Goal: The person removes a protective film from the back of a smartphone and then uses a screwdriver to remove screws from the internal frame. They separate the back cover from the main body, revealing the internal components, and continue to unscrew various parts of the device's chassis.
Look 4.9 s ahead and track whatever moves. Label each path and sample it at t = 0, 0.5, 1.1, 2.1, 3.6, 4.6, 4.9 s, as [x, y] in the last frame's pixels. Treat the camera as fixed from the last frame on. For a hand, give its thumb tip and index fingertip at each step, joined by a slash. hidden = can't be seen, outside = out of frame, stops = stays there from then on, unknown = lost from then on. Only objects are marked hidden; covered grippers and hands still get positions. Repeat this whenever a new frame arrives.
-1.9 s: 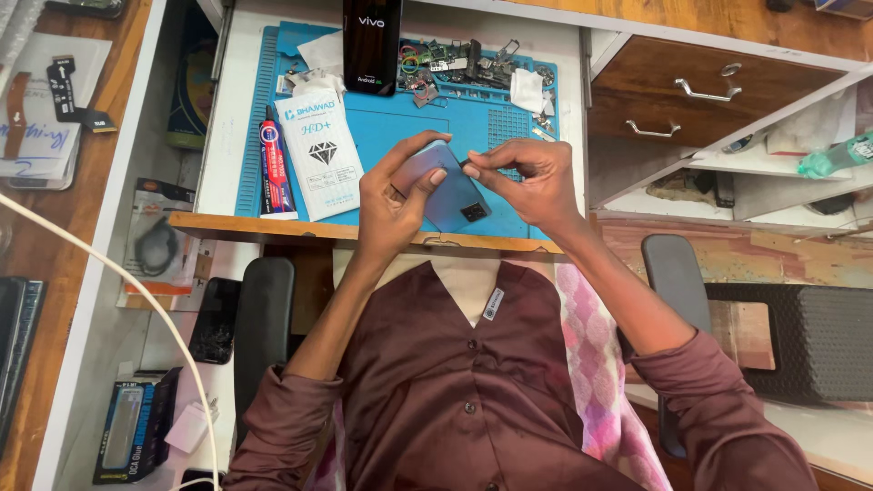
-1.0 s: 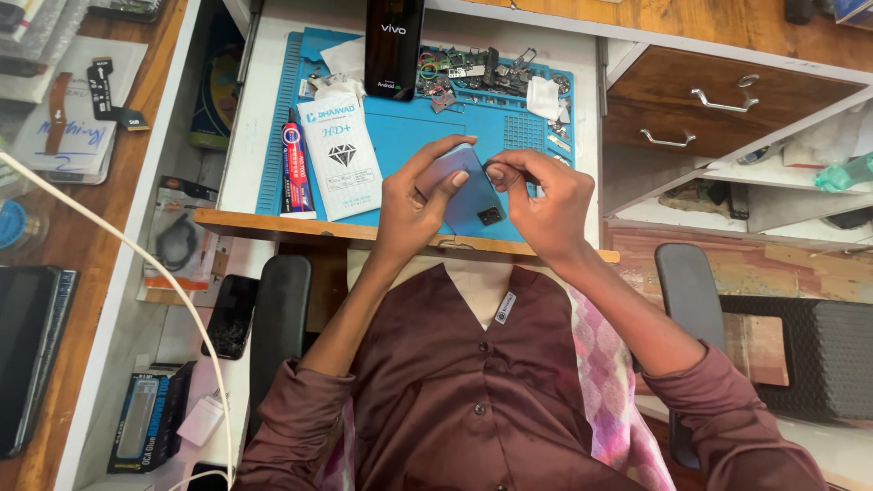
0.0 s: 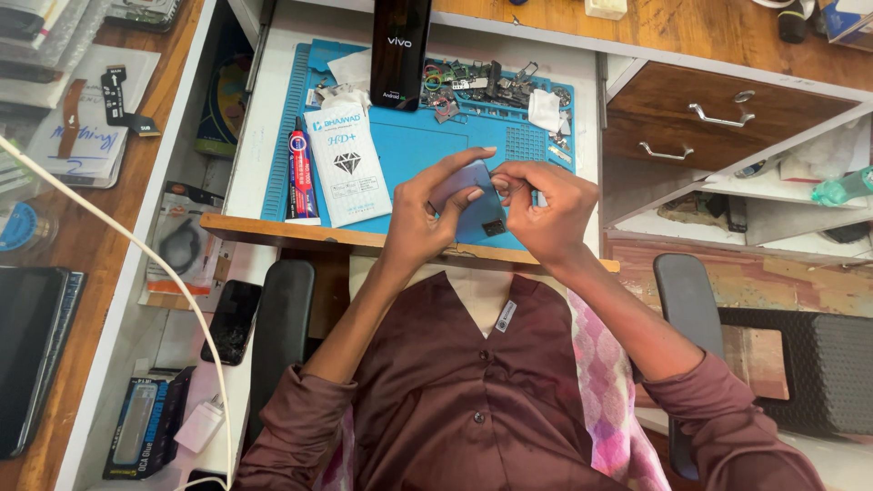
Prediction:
blue smartphone body: [467, 200] [474, 201] [480, 204] [485, 202] [486, 191] stops
blue-purple phone back cover: [467, 200] [474, 203] [480, 204] [485, 203] [486, 191] stops
small metal pry blade: [491, 175] [501, 172] [503, 159] hidden [500, 154] stops
left hand: [478, 191]/[488, 150] [486, 194]/[495, 156] [493, 192]/[497, 152] [496, 194]/[504, 151] [507, 198]/[487, 136] [488, 196]/[491, 137] [490, 196]/[490, 138]
right hand: [515, 171]/[502, 172] [525, 170]/[510, 169] [512, 161]/[513, 155] [532, 167]/[515, 155] [511, 170]/[508, 150] stops

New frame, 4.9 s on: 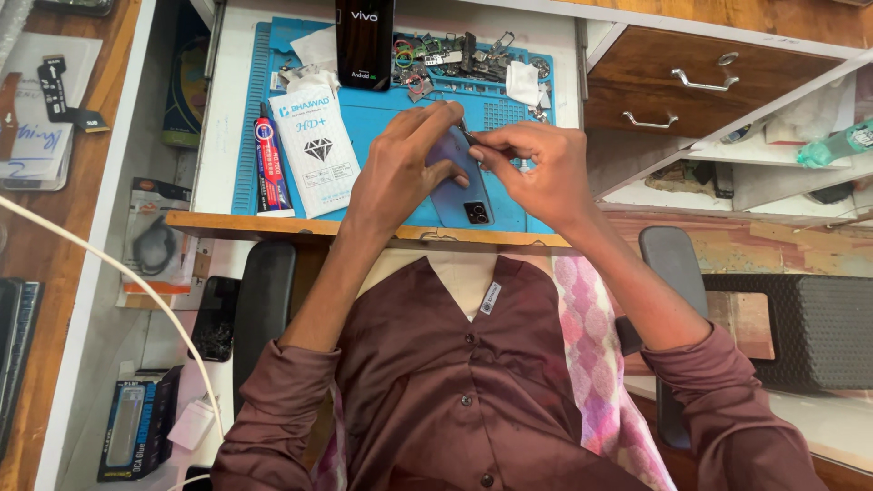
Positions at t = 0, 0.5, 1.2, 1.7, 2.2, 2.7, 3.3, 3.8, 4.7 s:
blue smartphone body: [457, 175] [455, 176] [472, 168] [475, 171] [472, 173] [472, 173] [476, 176] [467, 176] [468, 179]
blue-purple phone back cover: [457, 175] [455, 178] [472, 171] [475, 172] [472, 175] [472, 175] [476, 177] [467, 178] [468, 180]
small metal pry blade: [471, 138] [469, 144] [547, 122] hidden hidden hidden hidden hidden hidden
left hand: [462, 177]/[456, 114] [458, 177]/[454, 124] [477, 171]/[480, 106] [471, 168]/[475, 110] [496, 150]/[449, 89] [502, 157]/[463, 104] [502, 161]/[471, 100] [482, 157]/[480, 107] [498, 165]/[505, 117]
right hand: [479, 149]/[476, 132] [492, 150]/[475, 137] [555, 126]/[552, 114] [483, 143]/[488, 112] [478, 150]/[498, 121] [497, 142]/[499, 128] [503, 142]/[498, 126] [472, 158]/[488, 130] [499, 143]/[483, 132]

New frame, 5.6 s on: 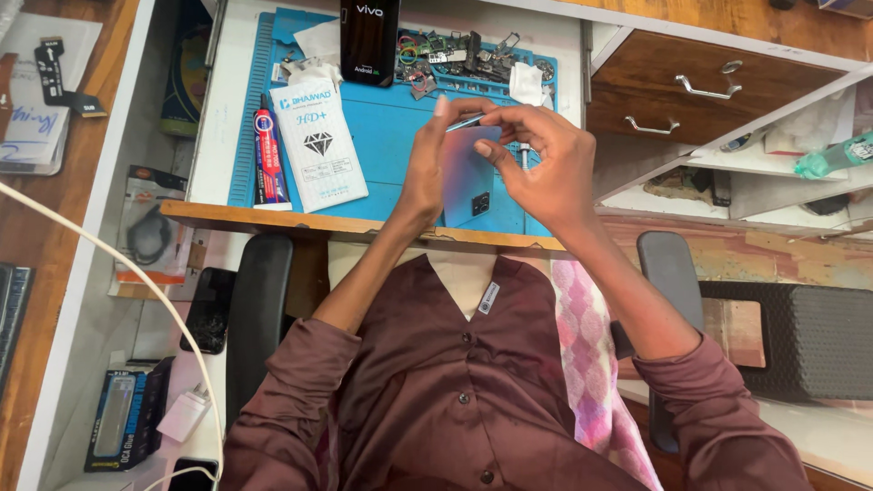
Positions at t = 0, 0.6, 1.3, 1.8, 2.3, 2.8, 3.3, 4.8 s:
left hand: [445, 110]/[490, 115] [477, 123]/[507, 126] [448, 168]/[482, 112] [456, 157]/[484, 110] [448, 153]/[484, 110] [451, 154]/[486, 95] [438, 121]/[498, 118] [446, 113]/[490, 124]
right hand: [479, 141]/[487, 116] [508, 146]/[490, 132] [504, 131]/[499, 115] [491, 151]/[497, 113] [495, 150]/[494, 118] [475, 159]/[499, 116] [477, 144]/[492, 114] [464, 149]/[471, 121]

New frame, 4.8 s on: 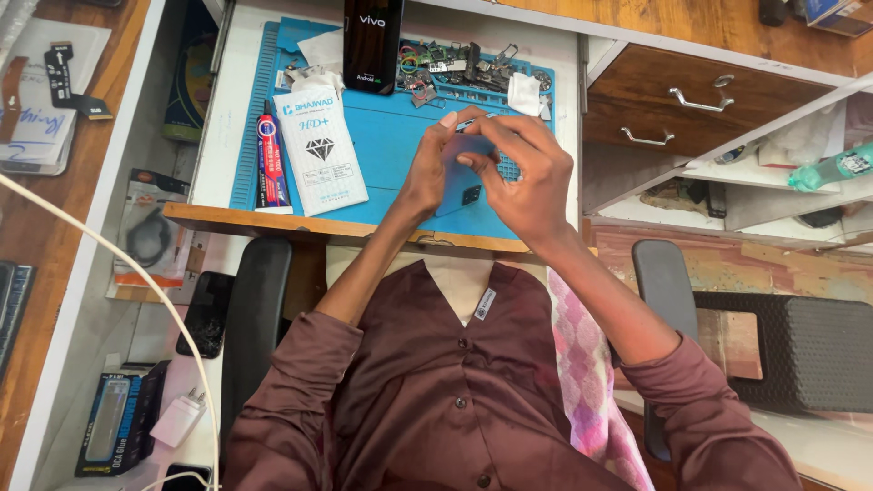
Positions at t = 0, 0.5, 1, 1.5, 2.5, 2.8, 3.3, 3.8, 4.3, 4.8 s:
blue smartphone body: [464, 169] [470, 168] [463, 170] [461, 167] [461, 165] [456, 152] [460, 163] [465, 168] [478, 168] [463, 166]
blue-purple phone back cover: [464, 172] [470, 174] [463, 174] [461, 172] [462, 171] [459, 186] [463, 195] [463, 202] [471, 207] [460, 211]
left hand: [447, 117]/[490, 128] [458, 119]/[497, 127] [451, 119]/[492, 130] [440, 116]/[481, 129] [442, 130]/[479, 127] [437, 123]/[478, 125] [450, 131]/[487, 125] [460, 141]/[496, 145] [464, 149]/[499, 156] [443, 131]/[489, 153]
right hand: [465, 152]/[472, 124] [492, 140]/[479, 131] [494, 152]/[475, 132] [459, 164]/[471, 125] [444, 183]/[458, 132] [436, 197]/[445, 190] [469, 172]/[458, 160] [493, 188]/[458, 188] [485, 219]/[456, 204] [476, 236]/[459, 220]

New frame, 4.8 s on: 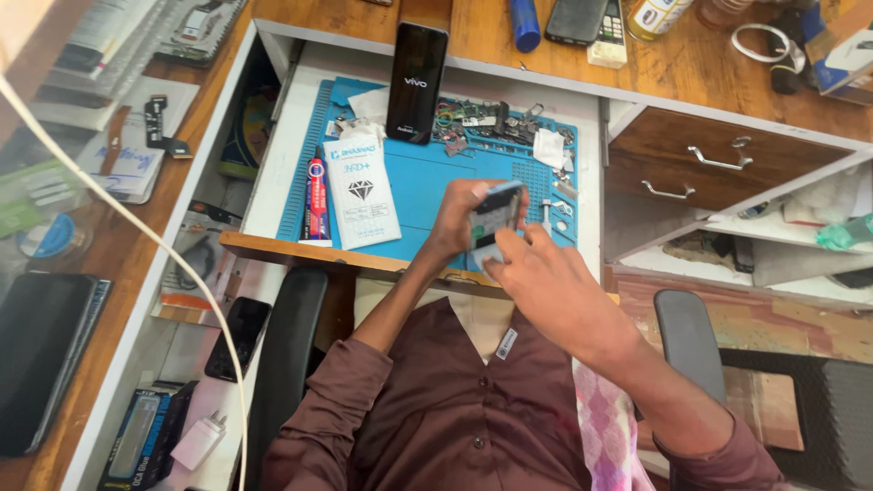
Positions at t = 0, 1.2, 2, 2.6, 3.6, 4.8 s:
blue smartphone body: [494, 214] [485, 178] [478, 210] [478, 209] [477, 210] [478, 201]
blue-purple phone back cover: [490, 255] [496, 234] [479, 270] [477, 268] stops
left hand: [477, 183]/[518, 204] [506, 194]/[506, 190] [499, 219]/[500, 214] [499, 223]/[502, 213] [501, 225]/[502, 214] [502, 217]/[500, 210]
right hand: [504, 279]/[489, 263] [508, 234]/[480, 218] [496, 273]/[470, 246] [504, 276]/[472, 249] [505, 272]/[471, 243] [502, 277]/[466, 243]

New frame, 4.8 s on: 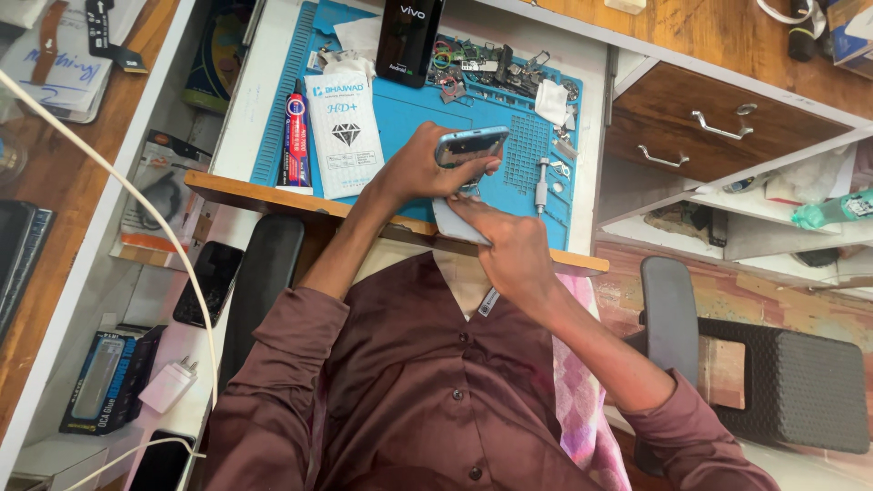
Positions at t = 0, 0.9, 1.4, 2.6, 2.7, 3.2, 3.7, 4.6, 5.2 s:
blue smartphone body: [471, 150] [469, 119] [456, 128] [457, 213] [458, 211] [447, 216] [484, 220] [451, 249] [446, 250]
blue-purple phone back cover: [460, 221] [476, 173] [493, 121] [529, 201] [532, 200] [568, 189] [558, 208] [579, 158] [696, 121]
left hand: [495, 170]/[493, 162] [492, 130]/[488, 116] [473, 119]/[469, 108] [506, 219]/[464, 177] [507, 218]/[464, 177] [499, 237]/[448, 186] [502, 315]/[490, 191] [466, 242]/[504, 182] [454, 251]/[505, 166]
right hand: [490, 235]/[454, 197] [491, 180]/[491, 140] [459, 199]/[492, 139] [489, 213]/[492, 179] [494, 214]/[495, 184] [510, 175]/[508, 185] [527, 179]/[524, 158] [507, 190]/[511, 185] [658, 119]/[648, 109]

